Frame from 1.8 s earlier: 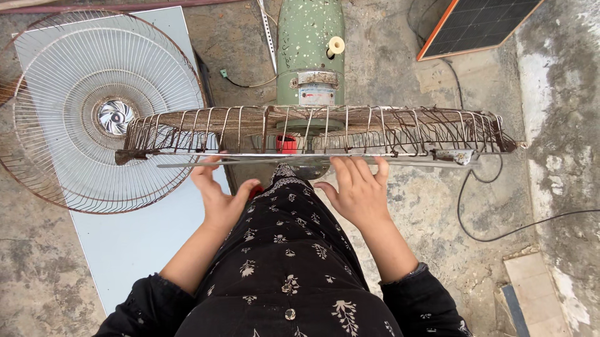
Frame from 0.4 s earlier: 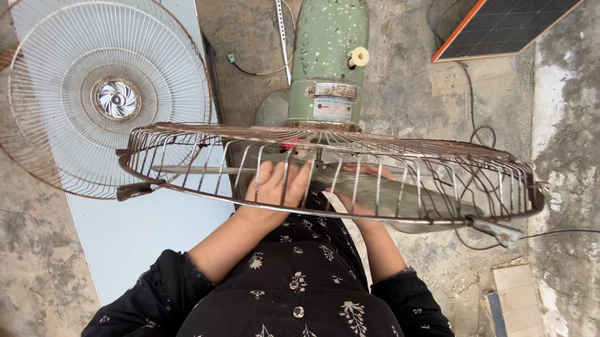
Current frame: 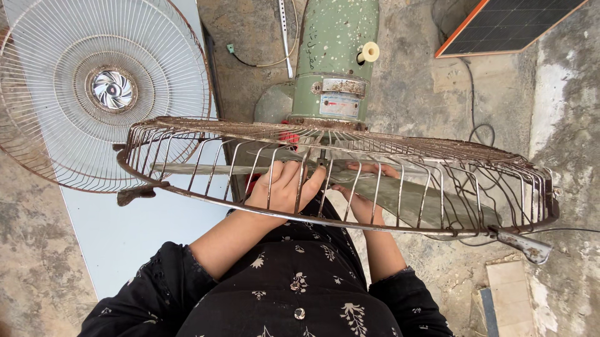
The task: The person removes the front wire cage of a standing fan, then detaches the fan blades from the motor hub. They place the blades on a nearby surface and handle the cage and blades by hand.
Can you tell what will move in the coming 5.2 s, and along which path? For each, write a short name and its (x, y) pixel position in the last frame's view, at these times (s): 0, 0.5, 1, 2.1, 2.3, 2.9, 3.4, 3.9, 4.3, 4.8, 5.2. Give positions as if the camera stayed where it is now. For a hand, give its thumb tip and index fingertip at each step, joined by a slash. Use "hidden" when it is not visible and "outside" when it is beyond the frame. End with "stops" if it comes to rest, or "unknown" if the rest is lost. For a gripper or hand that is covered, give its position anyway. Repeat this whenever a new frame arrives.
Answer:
left hand: (307, 184)/(321, 164) (319, 186)/(325, 176) (325, 180)/(325, 179) (309, 180)/(310, 178) (304, 178)/(307, 176) (294, 179)/(297, 174) (318, 187)/(327, 174) (325, 180)/(327, 176) (327, 181)/(335, 176) (289, 172)/(295, 169) (295, 179)/(303, 166)
right hand: (332, 188)/(361, 169) (359, 174)/(382, 170) (356, 171)/(379, 166) (348, 169)/(369, 160) (343, 171)/(365, 163) (370, 173)/(367, 167) (342, 181)/(375, 167) (335, 185)/(372, 166) (338, 182)/(371, 164) (361, 176)/(361, 170) (363, 179)/(368, 167)

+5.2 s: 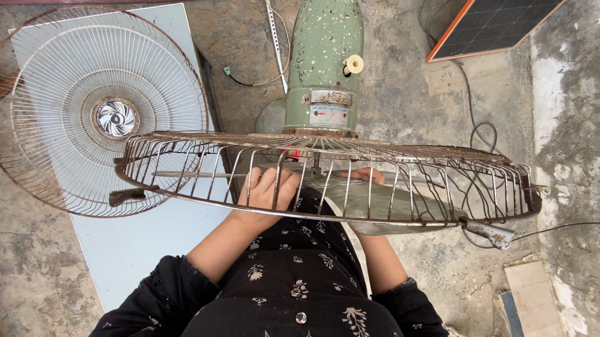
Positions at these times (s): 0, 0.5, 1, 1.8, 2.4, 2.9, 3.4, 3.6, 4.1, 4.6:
green four-blade fan propeller: (315, 180) (317, 182) (325, 174) (325, 175) (325, 174) (325, 171) (325, 173) (323, 173) stops
green standing fan with rear wire cage: (320, 138) (323, 136) (329, 129) (329, 129) (330, 134) (331, 132) (330, 131) (328, 131) (323, 134) (321, 133)
left hand: (288, 187)/(294, 175) (281, 180)/(281, 163) (288, 226)/(284, 234) (294, 179)/(306, 159) (301, 176)/(319, 157) (302, 169)/(315, 157) (296, 170)/(301, 161) (309, 174)/(312, 167) (299, 180)/(301, 172) (301, 176)/(298, 166)
right hand: (357, 185)/(362, 173) (340, 192)/(349, 176) (345, 189)/(365, 195) (400, 181)/(481, 191) (358, 175)/(399, 157) (362, 169)/(395, 161) (361, 174)/(392, 166) (364, 172)/(394, 167) (359, 179)/(389, 172) (357, 172)/(384, 165)

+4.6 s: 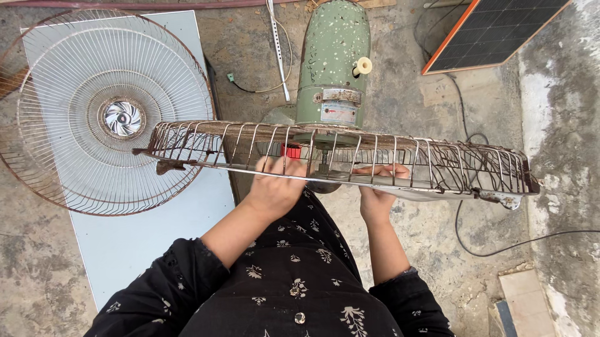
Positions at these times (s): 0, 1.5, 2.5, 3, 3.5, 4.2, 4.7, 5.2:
left hand: (306, 175)/(303, 165) (291, 168)/(303, 146) (304, 172)/(309, 159) (304, 164)/(309, 157) (358, 188)/(366, 225) (286, 174)/(292, 167) (294, 170)/(306, 147) (321, 184)/(335, 169)
right hand: (359, 175)/(385, 168) (346, 172)/(382, 160) (353, 177)/(398, 161) (377, 177)/(421, 168) (351, 188)/(392, 179) (399, 187)/(433, 202) (339, 187)/(330, 165) (347, 186)/(344, 184)

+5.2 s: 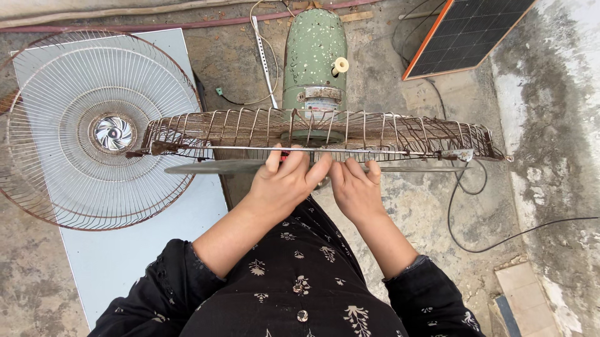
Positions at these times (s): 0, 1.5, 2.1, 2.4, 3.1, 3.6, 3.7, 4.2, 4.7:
green four-blade fan propeller: (311, 168) (243, 211) (220, 278) (216, 315) outside (182, 328) (185, 319) (192, 282) (190, 268)
green standing fan with rear wire cage: (313, 129) (348, 141) stops
left hand: (313, 168)/(324, 151) (223, 232)/(226, 226) (198, 309)/(196, 304) outside outside (146, 335)/(138, 332) (150, 322)/(141, 314) (151, 270)/(146, 258) (165, 286)/(131, 274)
right hand: (338, 173)/(334, 170) (275, 247)/(263, 242) (261, 288)/(243, 292) (232, 299)/(210, 307) outside (182, 276)/(163, 265) (183, 263)/(165, 248) (190, 214)/(177, 195) (192, 196)/(178, 174)

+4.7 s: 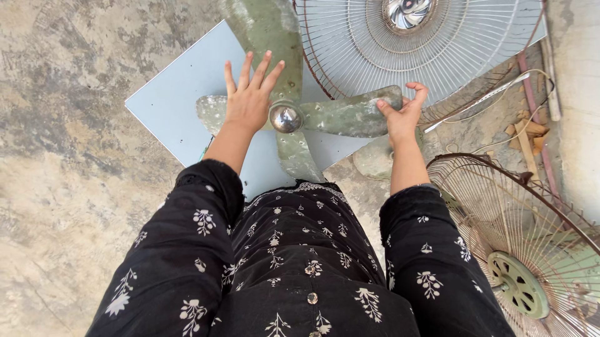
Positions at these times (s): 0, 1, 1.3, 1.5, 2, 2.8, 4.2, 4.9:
green four-blade fan propeller: (285, 118) (296, 98) (290, 96) (284, 97) (318, 89) stops
green standing fan with rear wire cage: (518, 286) (518, 286) (518, 286) (518, 286) (518, 286) (518, 286) (578, 275) (580, 279)
left hand: (265, 101)/(282, 62) (249, 130)/(254, 95) (251, 132)/(253, 96) (249, 135)/(251, 100) (270, 153)/(273, 119) (358, 199)/(381, 170) outside outside
right hand: (379, 103)/(407, 84) (390, 87)/(420, 63) (385, 77)/(409, 57) (379, 74)/(412, 53) (356, 127)/(380, 94) (462, 283)/(490, 289) outside outside

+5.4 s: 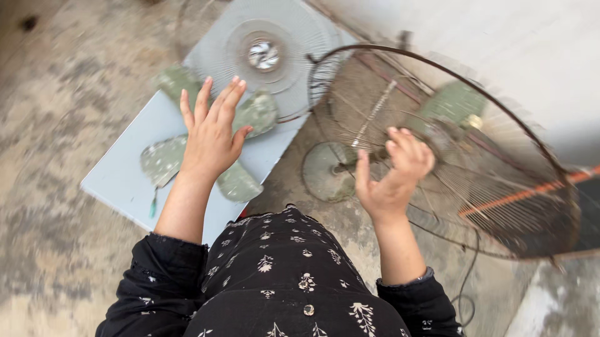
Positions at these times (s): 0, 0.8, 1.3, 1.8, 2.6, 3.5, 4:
green standing fan with rear wire cage: (412, 145) (412, 145) (412, 145) (412, 145) (412, 145) (412, 145) (331, 83)
small teal tester screwdriver: (154, 203) (154, 203) (154, 203) (132, 197) (166, 145) (425, 234) (486, 220)
left hand: (249, 129)/(241, 83) (120, 217)/(84, 208) (150, 210)/(128, 198) (149, 213)/(125, 201) (190, 161)/(172, 155) (385, 221)/(377, 179) (412, 165)/(415, 132)
right hand: (364, 152)/(389, 143) (153, 174)/(137, 158) (157, 166)/(145, 145) (161, 177)/(153, 157) (189, 174)/(183, 143) (413, 252)/(449, 271) (474, 238)/(526, 266)

